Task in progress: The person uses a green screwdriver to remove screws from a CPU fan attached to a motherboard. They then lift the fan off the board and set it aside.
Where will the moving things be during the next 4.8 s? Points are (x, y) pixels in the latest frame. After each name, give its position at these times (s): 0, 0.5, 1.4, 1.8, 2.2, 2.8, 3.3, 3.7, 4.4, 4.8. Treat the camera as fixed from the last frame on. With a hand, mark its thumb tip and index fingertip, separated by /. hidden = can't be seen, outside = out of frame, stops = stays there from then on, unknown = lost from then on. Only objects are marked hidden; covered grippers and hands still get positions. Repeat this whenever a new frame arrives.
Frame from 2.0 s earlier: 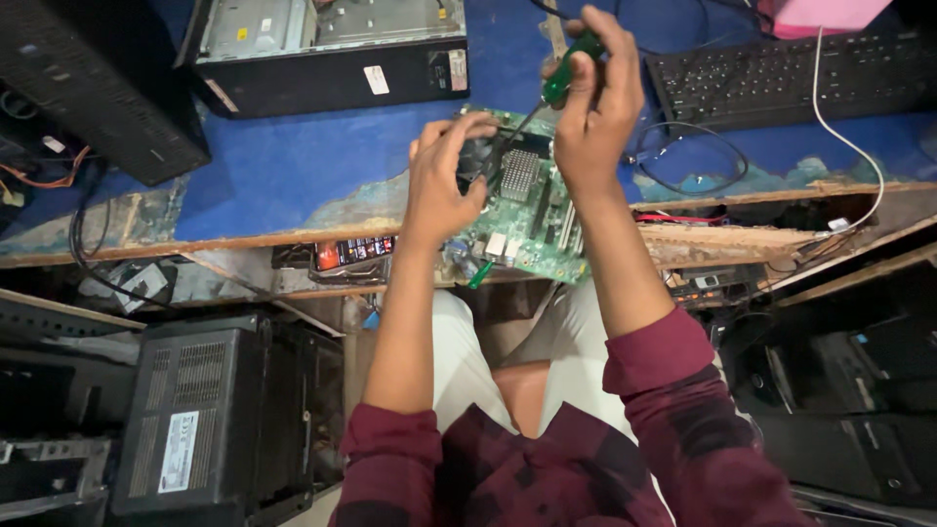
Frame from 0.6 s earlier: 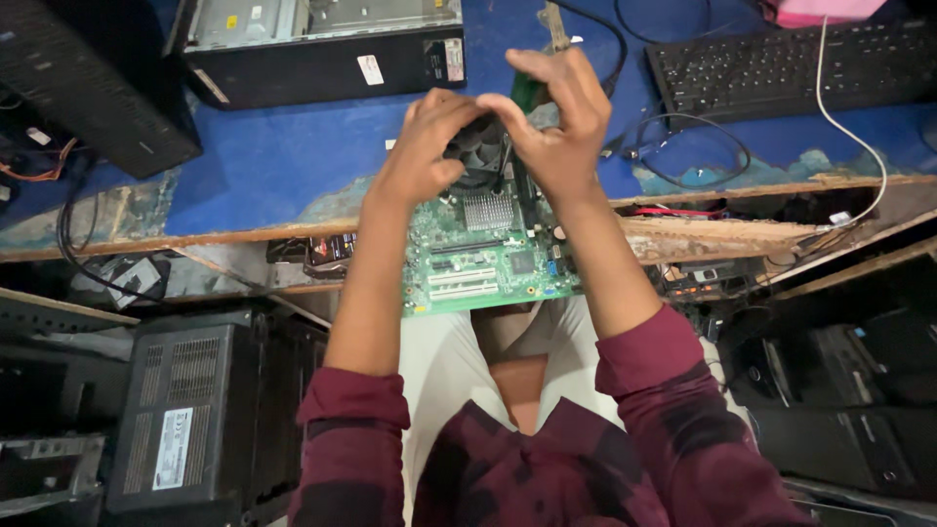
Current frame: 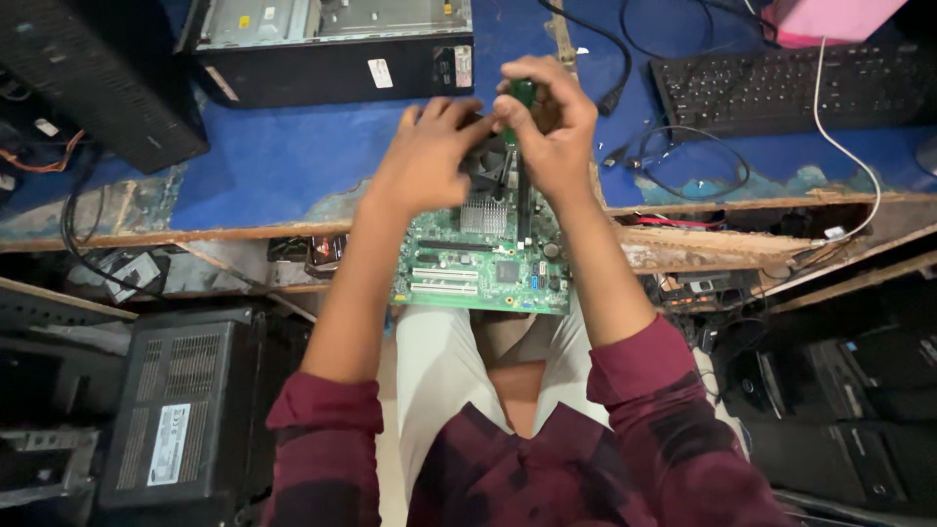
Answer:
green-handled screwdriver: (515, 117) (516, 99) (518, 96) (539, 79) (505, 98) (523, 111) (509, 94) (534, 102) (501, 120) (523, 86)
left hand: (462, 183)/(492, 120) (498, 187)/(507, 118) (505, 177)/(502, 124) (517, 138)/(512, 136) (499, 145)/(503, 132) (505, 146)/(507, 144) (490, 126)/(498, 133) (514, 149)/(511, 138) (505, 154)/(503, 144) (516, 144)/(510, 131)
right hand: (498, 97)/(506, 70) (494, 98)/(502, 62) (549, 8)/(536, 79) outside/(554, 68) (512, 49)/(503, 62) (548, 26)/(548, 98) (459, 98)/(510, 62) (538, 29)/(537, 98) (507, 91)/(495, 111) (510, 26)/(530, 96)

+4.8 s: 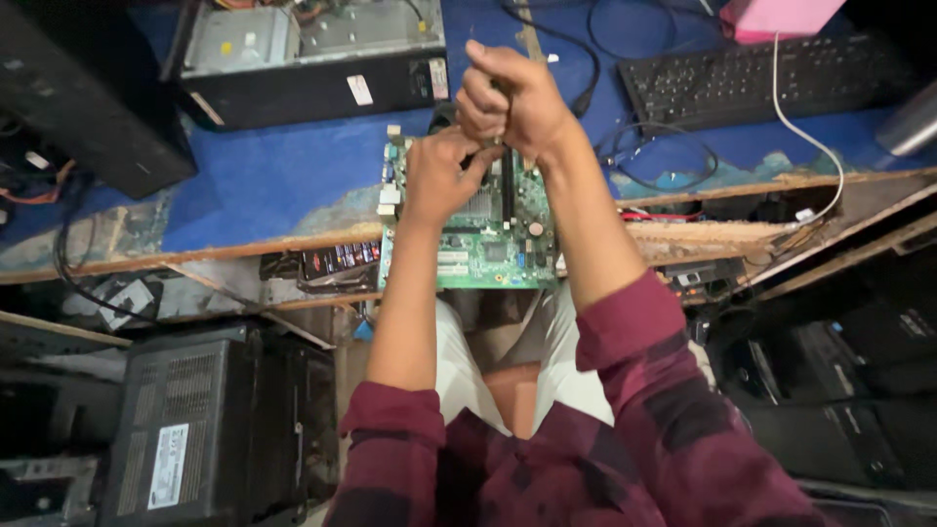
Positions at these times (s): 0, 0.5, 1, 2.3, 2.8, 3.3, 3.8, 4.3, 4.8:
green-handled screwdriver: (501, 97) (484, 127) (488, 126) (506, 109) (513, 117) (493, 119) (499, 120) (495, 104) (480, 131)
left hand: (498, 153)/(492, 140) (479, 155)/(479, 151) (489, 153)/(486, 147) (486, 167)/(490, 147) (495, 159)/(493, 150) (489, 165)/(488, 155) (494, 162)/(493, 149) (483, 157)/(479, 152) (488, 164)/(487, 152)
right hand: (485, 40)/(509, 106) (458, 106)/(473, 109) (504, 70)/(482, 101) (493, 95)/(496, 73) (557, 25)/(539, 100) (472, 105)/(485, 98) (523, 52)/(512, 98) (486, 107)/(506, 64) (481, 85)/(484, 119)

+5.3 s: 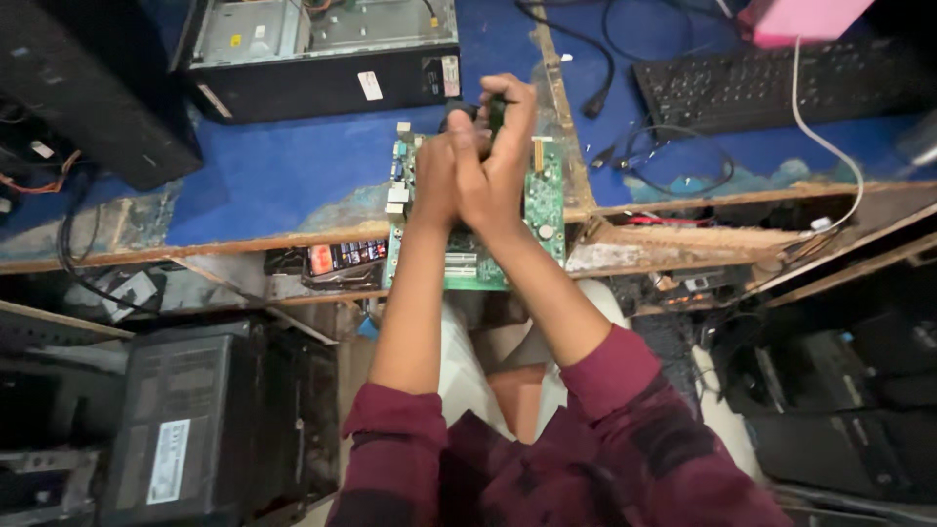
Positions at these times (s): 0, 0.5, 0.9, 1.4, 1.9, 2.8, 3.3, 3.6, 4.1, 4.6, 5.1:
green-handled screwdriver: (495, 114) (514, 121) (508, 113) (499, 116) (497, 132) (501, 130) (501, 122) (496, 121) (508, 114) (509, 123) (510, 112)
left hand: (489, 148)/(490, 146) (502, 161)/(498, 148) (490, 161)/(496, 146) (501, 156)/(496, 146) (494, 156)/(495, 141) (494, 157)/(494, 143) (495, 154)/(497, 144) (502, 156)/(496, 141) (497, 155)/(496, 147) (508, 155)/(499, 143) (508, 158)/(493, 140)
right hand: (461, 110)/(483, 93) (541, 44)/(520, 109) (483, 101)/(490, 76) (508, 92)/(495, 96) (494, 94)/(499, 87) (509, 91)/(505, 94) (484, 85)/(512, 84) (485, 113)/(496, 91) (498, 58)/(508, 116) (506, 138)/(506, 120) (487, 111)/(516, 86)

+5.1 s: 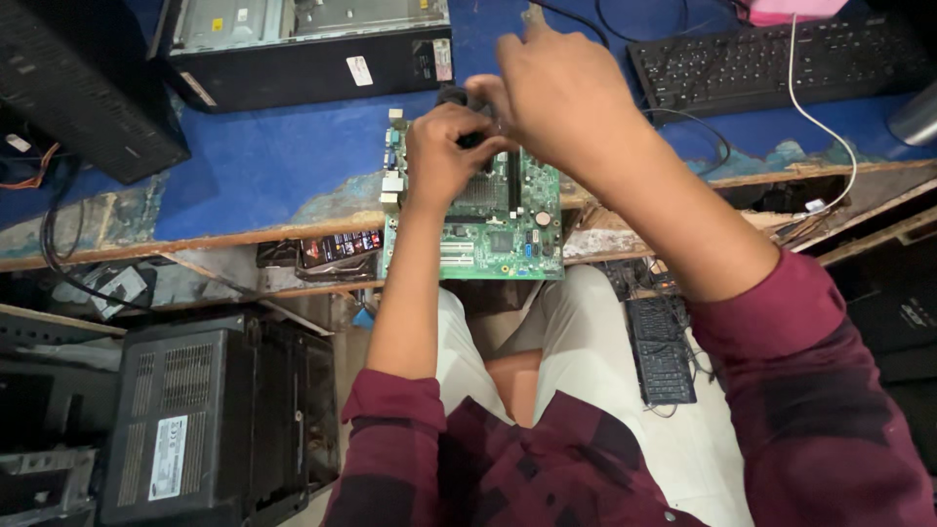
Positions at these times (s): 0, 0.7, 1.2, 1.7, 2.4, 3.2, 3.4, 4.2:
right hand: (484, 93)/(514, 65) (472, 78)/(489, 51) (493, 95)/(495, 46) (532, 113)/(503, 103) (530, 110)/(503, 102) (525, 116)/(502, 101) stops

